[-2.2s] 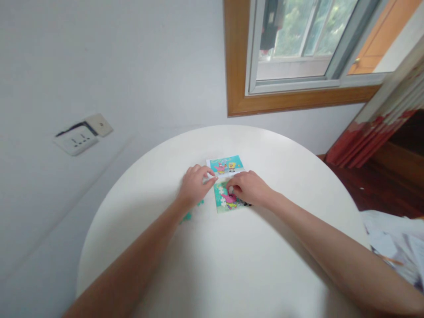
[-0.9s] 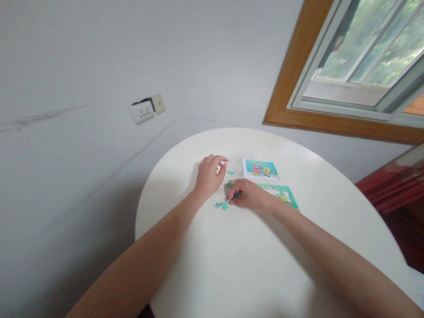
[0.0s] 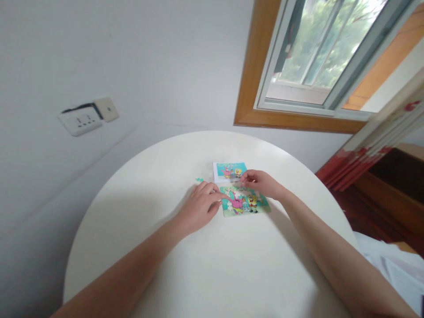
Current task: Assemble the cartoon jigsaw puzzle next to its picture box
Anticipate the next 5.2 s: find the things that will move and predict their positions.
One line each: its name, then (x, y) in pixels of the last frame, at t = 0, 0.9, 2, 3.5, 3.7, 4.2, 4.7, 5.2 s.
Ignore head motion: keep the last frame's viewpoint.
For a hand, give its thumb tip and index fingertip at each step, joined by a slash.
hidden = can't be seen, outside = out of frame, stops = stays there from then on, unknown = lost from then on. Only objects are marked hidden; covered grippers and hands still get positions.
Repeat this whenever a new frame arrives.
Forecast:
pink and teal jigsaw piece: (241, 180) (234, 183) (236, 187) (237, 191) (238, 191) (237, 193) stops
left hand: (218, 202)/(228, 199) (224, 209)/(236, 203) (224, 209)/(235, 203) (224, 208)/(235, 203) (224, 209)/(235, 203) (219, 197)/(226, 192) (192, 176)/(198, 174) (188, 177)/(196, 174)
right hand: (243, 186)/(241, 184) (238, 184)/(236, 185) (243, 189)/(237, 189) (242, 191)/(238, 192) (242, 190)/(238, 191) (241, 191)/(237, 193) (239, 192)/(237, 194) (199, 220)/(194, 222)

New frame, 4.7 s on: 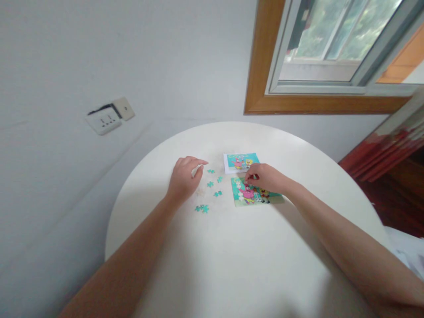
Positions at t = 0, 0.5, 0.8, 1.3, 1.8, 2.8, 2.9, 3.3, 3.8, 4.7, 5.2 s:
teal jigsaw piece: (197, 208) (197, 208) (197, 208) (197, 208) (204, 205) (254, 179) (253, 178) (254, 178) (255, 178) (260, 171) (262, 173)
left hand: (201, 166)/(207, 165) (198, 168)/(205, 165) (197, 167)/(204, 164) (197, 167)/(204, 164) (199, 167)/(205, 164) (223, 185)/(231, 183) (226, 188)/(234, 186) (232, 198)/(244, 192) stops
right hand: (249, 182)/(247, 184) (210, 208)/(205, 210) (207, 206)/(203, 207) (207, 208)/(204, 208) (209, 206)/(203, 212) (256, 182)/(252, 180) (256, 182)/(252, 181) (258, 182)/(252, 182) (259, 181)/(254, 180) (261, 175)/(258, 173) (262, 177)/(263, 175)

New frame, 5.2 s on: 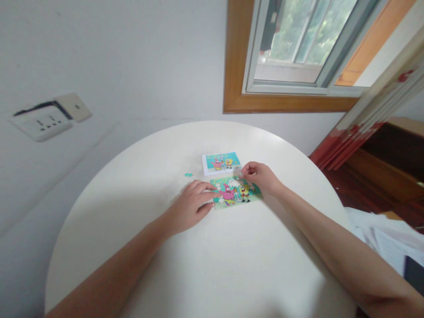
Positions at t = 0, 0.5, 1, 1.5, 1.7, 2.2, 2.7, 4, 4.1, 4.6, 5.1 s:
teal jigsaw piece: (241, 173) (241, 172) (240, 175) (238, 177) (238, 178) (236, 183) (236, 184) (236, 182) (236, 182) (237, 182) hidden
left hand: (211, 203)/(224, 196) (211, 203)/(224, 196) (211, 203)/(223, 196) (210, 203)/(223, 197) (211, 203)/(224, 197) (211, 204)/(223, 198) (211, 204)/(223, 197) (211, 204)/(224, 197) (211, 203)/(223, 198) (167, 171)/(181, 167) (158, 177)/(170, 166)
right hand: (242, 177)/(243, 176) (243, 179)/(240, 175) (242, 176)/(241, 179) (239, 179)/(239, 180) (238, 179)/(241, 180) (237, 181)/(241, 184) (237, 181)/(242, 183) (239, 182)/(237, 181) (240, 182)/(237, 181) (240, 182)/(238, 182) (220, 195)/(214, 196)

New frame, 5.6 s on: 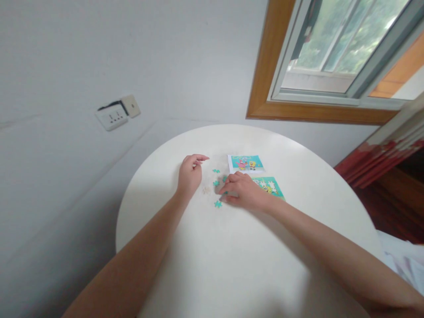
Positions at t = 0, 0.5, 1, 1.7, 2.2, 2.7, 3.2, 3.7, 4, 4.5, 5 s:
teal jigsaw piece with dark mark: (224, 191) (224, 191) (224, 191) (226, 192) (237, 182) (246, 186) (246, 192) (245, 191) (244, 192) hidden hidden
left hand: (197, 166)/(207, 160) (200, 164)/(208, 160) (202, 163)/(210, 160) (222, 193)/(221, 193) (229, 182)/(231, 183) (234, 197)/(245, 200) (235, 197)/(245, 200) (236, 197)/(244, 201) (223, 175)/(229, 175) (207, 163)/(213, 162) (206, 164)/(213, 162)
right hand: (225, 201)/(219, 195) (222, 206)/(218, 197) (230, 192)/(227, 191) (231, 193)/(228, 191) (244, 184)/(236, 183) (249, 192)/(247, 191) (247, 195)/(245, 193) (250, 193)/(246, 189) (251, 192)/(248, 194) (231, 205)/(226, 201) (221, 186)/(220, 180)

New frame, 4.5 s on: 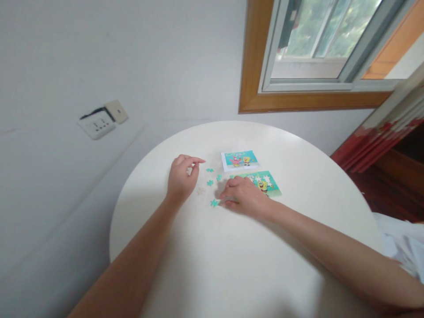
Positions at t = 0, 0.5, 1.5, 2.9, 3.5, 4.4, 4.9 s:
teal jigsaw piece: (219, 178) (219, 178) (219, 172) (235, 175) (236, 179) hidden hidden
left hand: (196, 164)/(204, 162) (196, 165)/(204, 162) (204, 168)/(210, 167) (226, 190)/(237, 188) (226, 190)/(237, 189) (197, 165)/(204, 162) (198, 165)/(204, 161)
right hand: (225, 204)/(220, 200) (214, 186)/(214, 179) (220, 177)/(217, 171) (238, 175)/(237, 175) (241, 179)/(238, 179) (216, 173)/(214, 170) (211, 169)/(210, 170)

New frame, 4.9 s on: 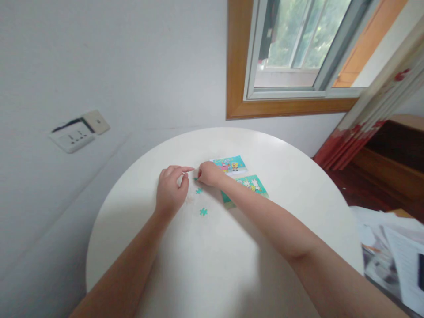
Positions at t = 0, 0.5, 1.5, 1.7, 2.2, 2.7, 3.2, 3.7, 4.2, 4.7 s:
teal jigsaw piece: (197, 178) (217, 169) (257, 179) (256, 181) (256, 183) (256, 181) hidden hidden hidden hidden
teal jigsaw piece: (203, 212) (203, 212) (203, 212) (203, 212) (203, 212) (203, 212) (203, 212) (202, 212) (213, 189) (246, 173)
left hand: (185, 175)/(192, 170) (199, 180)/(205, 176) (224, 205)/(236, 202) (224, 205)/(235, 201) (224, 206)/(236, 202) (176, 169)/(184, 166) (179, 173)/(188, 171) (184, 172)/(191, 170) (187, 173)/(194, 171) (221, 199)/(231, 195)
right hand: (200, 177)/(199, 178) (225, 173)/(218, 170) (255, 184)/(255, 183) (255, 185)/(254, 181) (260, 183)/(258, 184) (263, 185)/(259, 184) (209, 209)/(203, 207) (206, 216)/(203, 212) (219, 193)/(210, 191) (251, 175)/(247, 174)

